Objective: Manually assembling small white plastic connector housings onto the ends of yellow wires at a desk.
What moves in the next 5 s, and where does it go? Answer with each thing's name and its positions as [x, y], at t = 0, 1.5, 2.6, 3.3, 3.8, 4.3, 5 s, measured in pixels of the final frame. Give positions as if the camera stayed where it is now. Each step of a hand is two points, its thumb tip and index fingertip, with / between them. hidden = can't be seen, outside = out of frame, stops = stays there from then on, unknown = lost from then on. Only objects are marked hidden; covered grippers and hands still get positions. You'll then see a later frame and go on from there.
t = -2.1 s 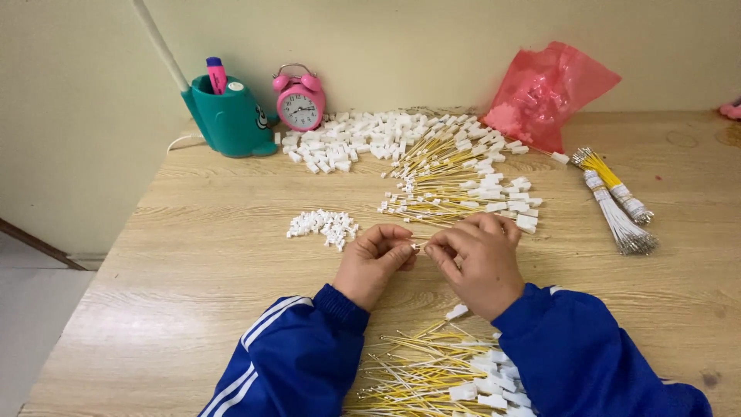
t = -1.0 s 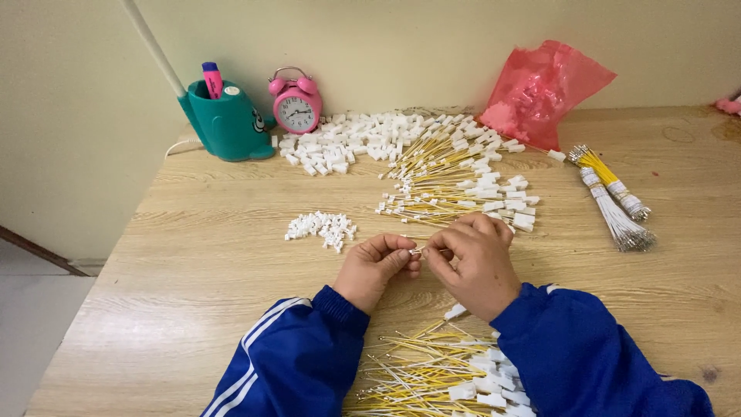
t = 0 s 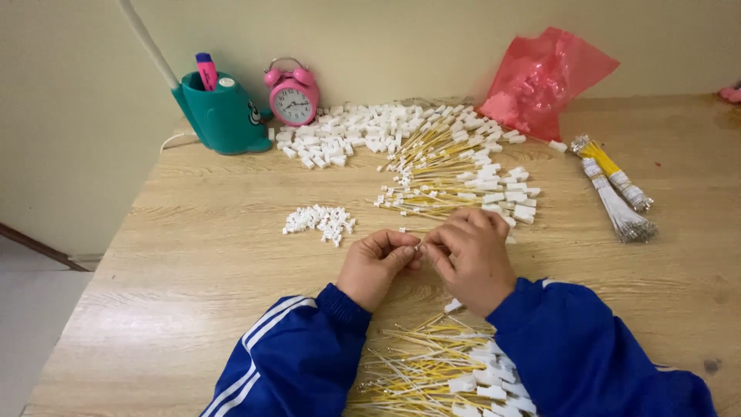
yellow and white wire pair with connector: hidden [450, 231] [453, 229] [424, 257] [429, 247] [432, 234] [425, 251]
left hand: [412, 248]/[415, 240] [400, 235]/[414, 236] [408, 247]/[408, 231] [419, 263]/[417, 239] [375, 230]/[381, 216] [359, 227]/[354, 220] [397, 234]/[394, 229]
right hand: [427, 243]/[428, 248] [502, 226]/[502, 217] [509, 222]/[504, 199] [426, 257]/[425, 257] [434, 246]/[435, 253] [435, 237]/[434, 237] [429, 249]/[426, 251]

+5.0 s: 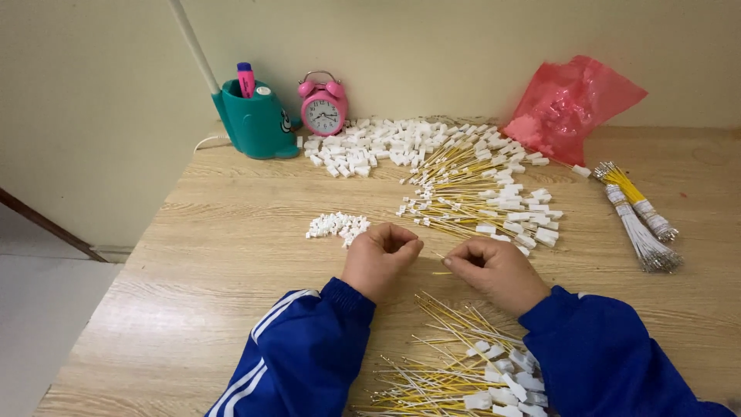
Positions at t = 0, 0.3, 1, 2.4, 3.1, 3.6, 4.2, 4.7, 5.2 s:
left hand: [418, 245]/[415, 240] [421, 247]/[419, 237] [425, 245]/[431, 248] [428, 252]/[427, 258] stops

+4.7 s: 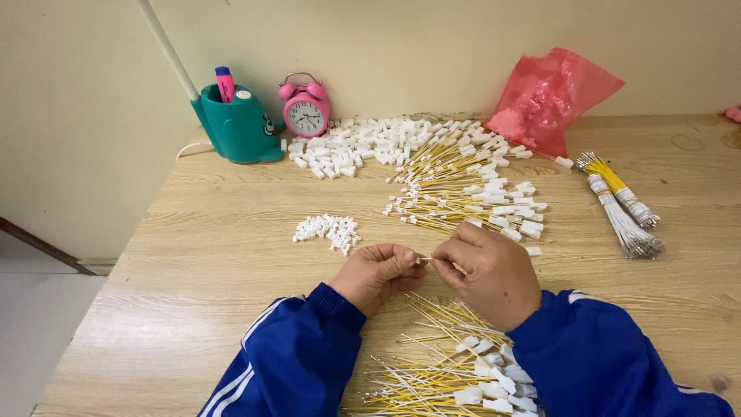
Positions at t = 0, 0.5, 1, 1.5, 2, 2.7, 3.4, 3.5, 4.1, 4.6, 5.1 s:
right hand: [441, 255]/[441, 263] [440, 257]/[439, 265] [436, 260]/[437, 265] [437, 260]/[435, 262] [436, 262]/[437, 266] [437, 262]/[437, 268] [433, 262]/[432, 266] [436, 259]/[436, 263] [431, 260]/[428, 258] [428, 264]/[428, 266] [436, 254]/[437, 254]

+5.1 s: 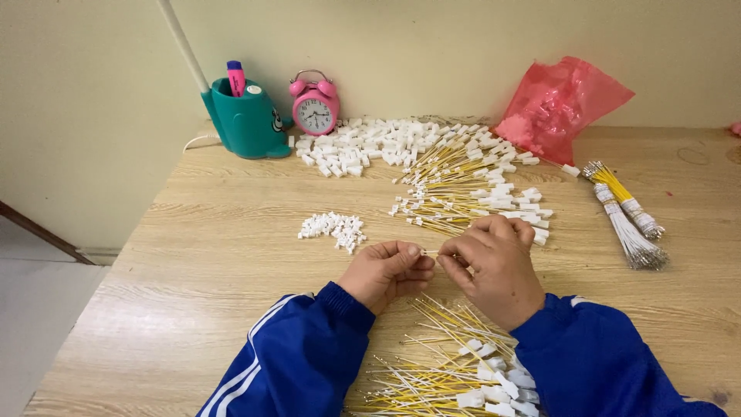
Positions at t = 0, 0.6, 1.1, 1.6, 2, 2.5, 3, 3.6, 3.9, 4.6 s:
small white connector housing: [423, 251] [425, 254] [426, 255] [425, 256] [425, 255] [425, 255] [425, 255] [429, 256] [422, 242] [400, 235]
left hand: [420, 249]/[421, 256] [420, 250]/[423, 256] [422, 252]/[424, 258] [419, 252]/[425, 257] [419, 252]/[424, 256] [418, 253]/[424, 257] [418, 253]/[424, 257] [424, 254]/[427, 258] [415, 242]/[416, 244] [449, 286]/[453, 263]
right hand: [443, 256]/[444, 256] [442, 255]/[443, 257] [441, 256]/[441, 257] [444, 256]/[445, 262] [445, 255]/[445, 260] [443, 256]/[445, 262] [444, 255]/[446, 259] [439, 257]/[441, 259] [453, 246]/[448, 241] [522, 317]/[527, 311]

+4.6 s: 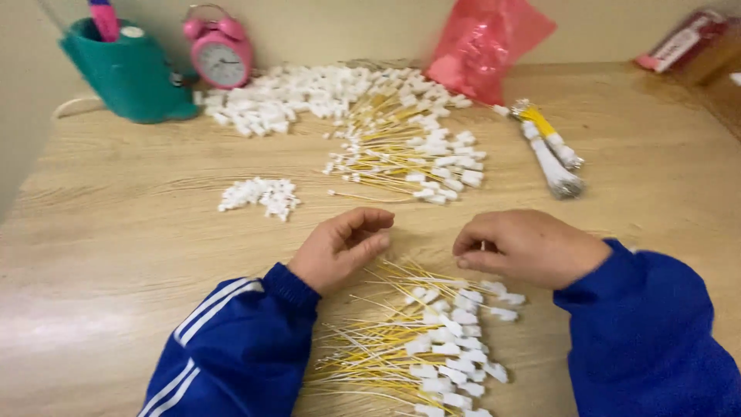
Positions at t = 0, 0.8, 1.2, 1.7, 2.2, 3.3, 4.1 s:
yellow and white wire pair with connector: hidden [426, 261] [432, 261] [394, 207] [390, 236] [393, 202] [379, 220]
left hand: [389, 241]/[391, 218] [409, 295]/[404, 273] [392, 309]/[379, 287] [323, 204]/[349, 203] [385, 236]/[387, 245] [342, 217]/[346, 203] [373, 231]/[371, 209]
right hand: [460, 261]/[465, 255] [455, 261]/[455, 251] [476, 247]/[480, 239] [446, 201]/[443, 181] [394, 242]/[377, 215] [448, 197]/[434, 159] [388, 217]/[382, 228]

